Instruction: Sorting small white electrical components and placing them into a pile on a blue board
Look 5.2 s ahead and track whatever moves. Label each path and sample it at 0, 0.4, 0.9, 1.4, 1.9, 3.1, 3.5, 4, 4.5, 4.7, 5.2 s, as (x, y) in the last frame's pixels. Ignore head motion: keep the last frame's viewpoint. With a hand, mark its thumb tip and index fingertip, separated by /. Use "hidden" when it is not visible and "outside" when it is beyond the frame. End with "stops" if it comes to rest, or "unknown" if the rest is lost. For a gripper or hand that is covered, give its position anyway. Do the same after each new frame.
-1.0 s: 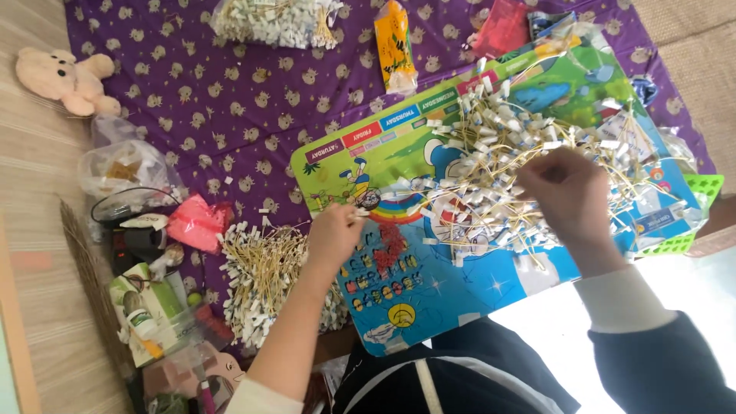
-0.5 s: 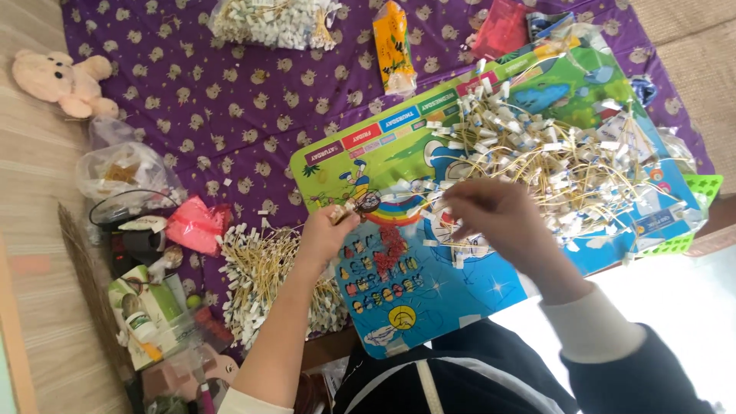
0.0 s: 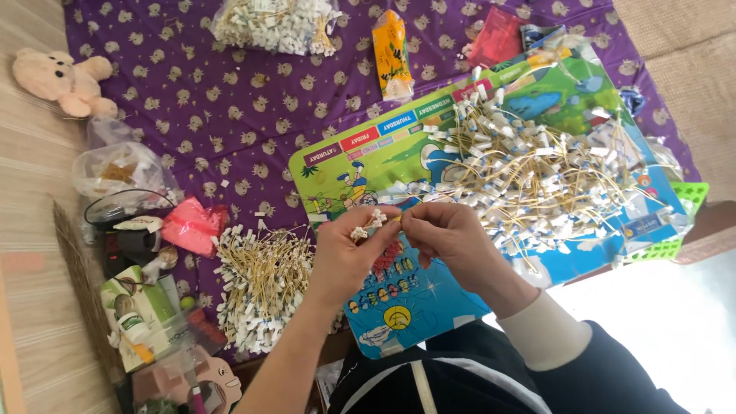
bunch of white-tipped wires: (368, 225) (384, 238) (391, 255) (397, 245) (321, 214) (389, 245) (393, 261) (401, 262) (384, 238) (397, 228) (303, 218)
yellow wire with white connector: (401, 217) (427, 217) (414, 231) hidden hidden hidden hidden hidden hidden hidden hidden
left hand: (399, 223)/(404, 221) (408, 233)/(418, 225) (404, 241)/(420, 228) (407, 255)/(417, 240) (335, 218)/(340, 229) (404, 230)/(408, 228) (411, 247)/(418, 235) (404, 247)/(415, 234) (410, 247)/(418, 236) (405, 235)/(416, 212) (315, 213)/(332, 224)
right hand: (402, 225)/(399, 229) (419, 235)/(414, 215) (418, 238)/(411, 245) (428, 241)/(414, 242) (429, 162)/(427, 164) (416, 229)/(407, 232) (426, 236)/(413, 236) (420, 239)/(415, 244) (420, 242)/(416, 248) (426, 226)/(421, 228) (526, 257)/(525, 251)

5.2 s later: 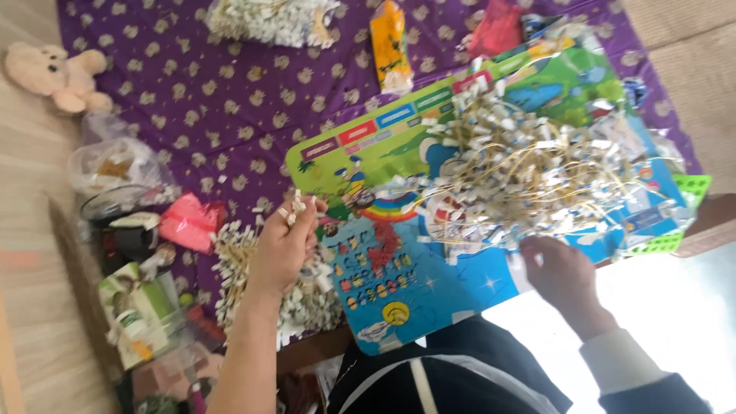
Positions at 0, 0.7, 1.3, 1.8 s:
bunch of white-tipped wires: (296, 208) (350, 219) (367, 204) (381, 228)
yellow wire with white connector: hidden (500, 242) (407, 223) (412, 208)
left hand: (307, 203)/(325, 213) (359, 230)/(352, 238) (379, 208)/(373, 216) (406, 218)/(414, 209)
right hand: (521, 247)/(520, 241) (513, 256)/(503, 251) (414, 224)/(407, 224) (414, 218)/(406, 221)

